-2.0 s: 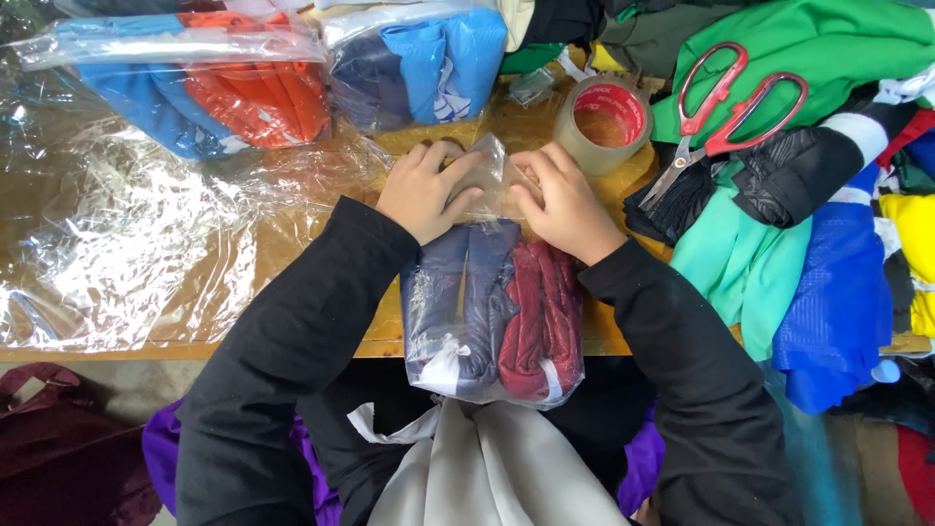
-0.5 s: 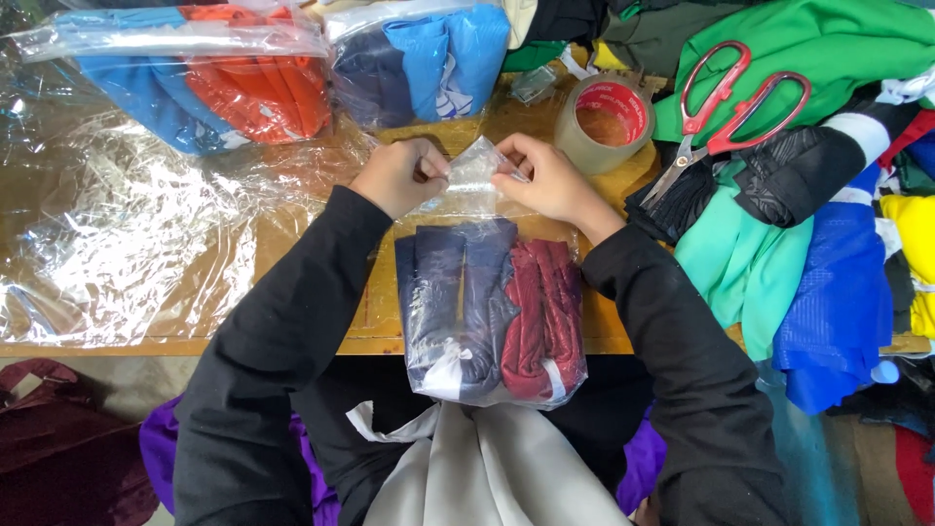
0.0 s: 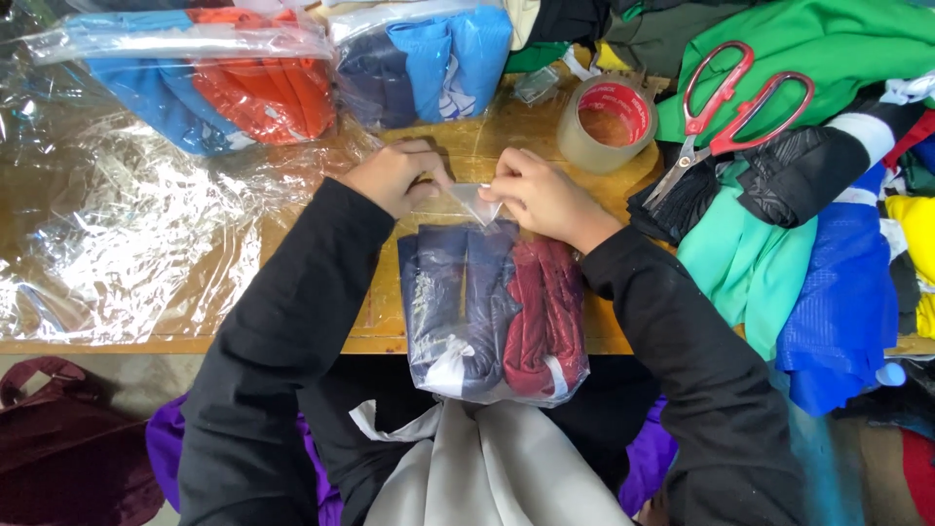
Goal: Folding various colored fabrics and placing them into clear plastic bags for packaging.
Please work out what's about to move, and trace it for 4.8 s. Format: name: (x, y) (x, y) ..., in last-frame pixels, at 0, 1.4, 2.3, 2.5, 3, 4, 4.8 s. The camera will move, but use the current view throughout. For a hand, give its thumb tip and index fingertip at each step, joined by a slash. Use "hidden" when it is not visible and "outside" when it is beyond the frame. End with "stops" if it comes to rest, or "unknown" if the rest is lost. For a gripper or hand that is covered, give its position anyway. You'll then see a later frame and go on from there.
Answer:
left hand: (442, 185)/(443, 181) (462, 203)/(445, 195) (458, 195)/(456, 180) (461, 193)/(459, 180) (459, 191)/(457, 178) (450, 191)/(442, 176) (441, 186)/(438, 196)
right hand: (501, 193)/(495, 197) (506, 202)/(510, 184) (520, 196)/(527, 186) (522, 197)/(527, 178) (537, 186)/(532, 181) (506, 192)/(514, 182) (532, 200)/(518, 206)

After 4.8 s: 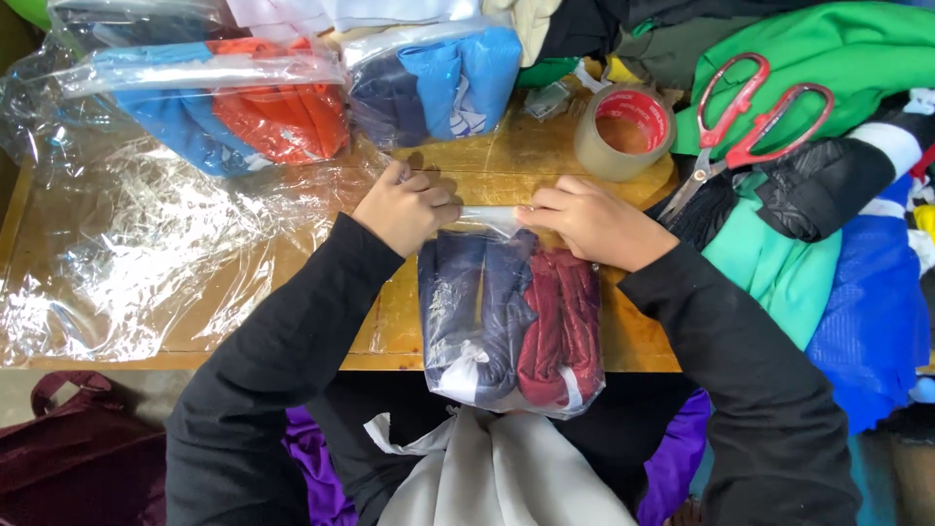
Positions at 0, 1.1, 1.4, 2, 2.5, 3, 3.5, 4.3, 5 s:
clear plastic bag with navy and maroon fabric: (510, 313) (512, 314) (518, 292) (521, 294) (515, 292) (515, 295) (517, 300) (520, 312) (520, 312)
left hand: (453, 201)/(450, 210) (478, 215)/(463, 209) (478, 208)/(463, 201) (449, 219)/(467, 217) (470, 217)/(461, 199) (471, 221)/(461, 198) (471, 225)/(461, 214) (506, 243)/(487, 239) (491, 237)/(473, 229)
right hand: (544, 215)/(530, 221) (535, 217)/(537, 207) (540, 203)/(549, 200) (581, 213)/(556, 219) (544, 204)/(540, 198) (528, 215)/(536, 205) (537, 225)/(544, 218) (546, 234)/(550, 243) (539, 232)/(537, 226)

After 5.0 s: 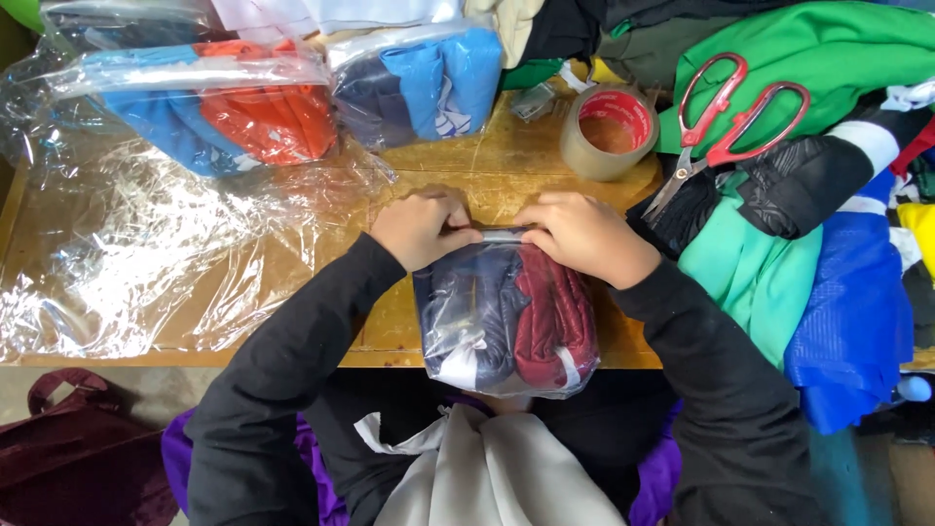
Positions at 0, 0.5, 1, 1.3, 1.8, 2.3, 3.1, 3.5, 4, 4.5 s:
clear plastic bag with navy and maroon fabric: (507, 313) (506, 317) (508, 266) (506, 310) (500, 307) (500, 306) (501, 305) (501, 303) (499, 295) (500, 292)
left hand: (478, 239)/(461, 231) (467, 243)/(465, 231) (476, 195)/(466, 177) (484, 231)/(481, 221) (466, 236)/(466, 222) (464, 238)/(462, 221) (467, 236)/(463, 221) (465, 230)/(455, 220) (456, 231)/(448, 214) (440, 232)/(438, 210)
right hand: (524, 233)/(523, 227) (527, 242)/(531, 227) (534, 198)/(529, 167) (529, 234)/(538, 232) (522, 231)/(521, 224) (529, 228)/(533, 224) (525, 230)/(527, 223) (525, 225)/(526, 221) (522, 220)/(524, 217) (524, 214)/(525, 216)

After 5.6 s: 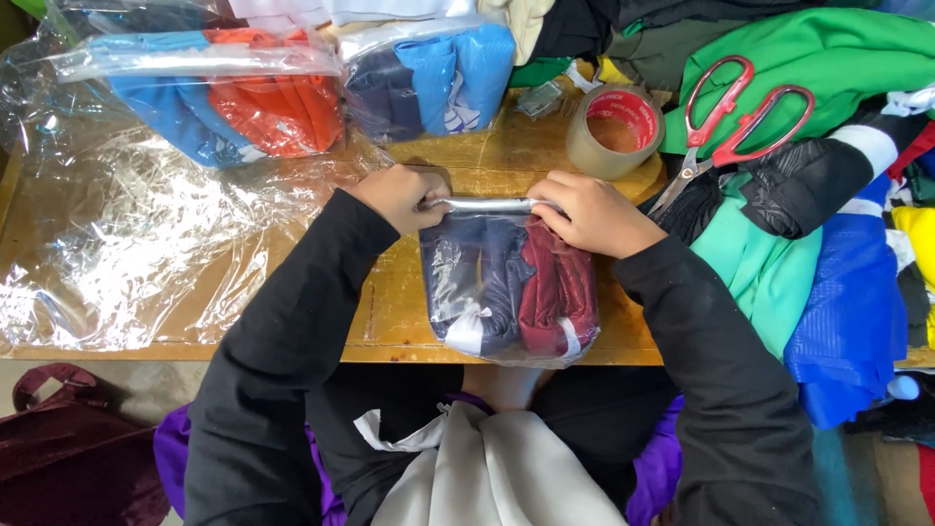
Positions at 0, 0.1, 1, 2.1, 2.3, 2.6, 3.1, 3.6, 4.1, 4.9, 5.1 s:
roll of clear tape with red core: (615, 131) (615, 131) (615, 131) (615, 131) (615, 131) (615, 131) (616, 128) (617, 131) (611, 149) (591, 154) (592, 155)
left hand: (445, 211)/(432, 206) (448, 206)/(428, 207) (488, 215)/(484, 204) (520, 259)/(492, 217) (520, 259)/(490, 219) (520, 264)/(493, 214) (522, 265)/(494, 215) (520, 265)/(492, 214) (517, 259)/(493, 215) stops
right hand: (534, 205)/(535, 205) (534, 204)/(534, 206) (530, 210)/(541, 215) (498, 254)/(501, 217) (517, 229)/(509, 215) (638, 136)/(656, 114) (638, 142)/(646, 131) (639, 142)/(681, 87) (634, 161)/(684, 102) (628, 128)/(632, 125) (630, 126)/(634, 126)

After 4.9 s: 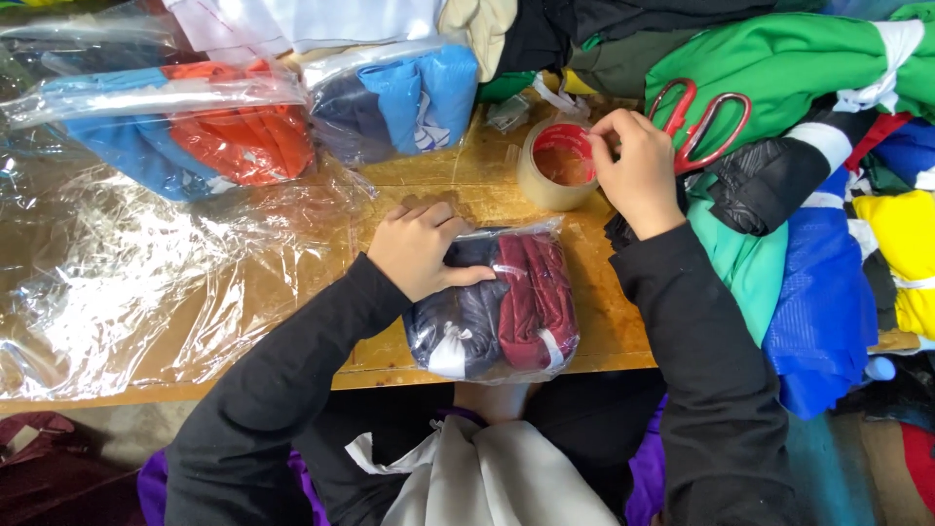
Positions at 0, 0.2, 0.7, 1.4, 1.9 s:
small strip of clear tape: hidden hidden hidden (492, 212) (466, 212)
left hand: (492, 275)/(466, 230) (491, 275)/(466, 230) (493, 274)/(468, 230) (498, 280)/(472, 187) (450, 241)/(464, 196)
right hand: (593, 138)/(597, 135) (594, 136)/(598, 136) (559, 156)/(559, 153) (482, 223)/(500, 197) (474, 224)/(479, 224)

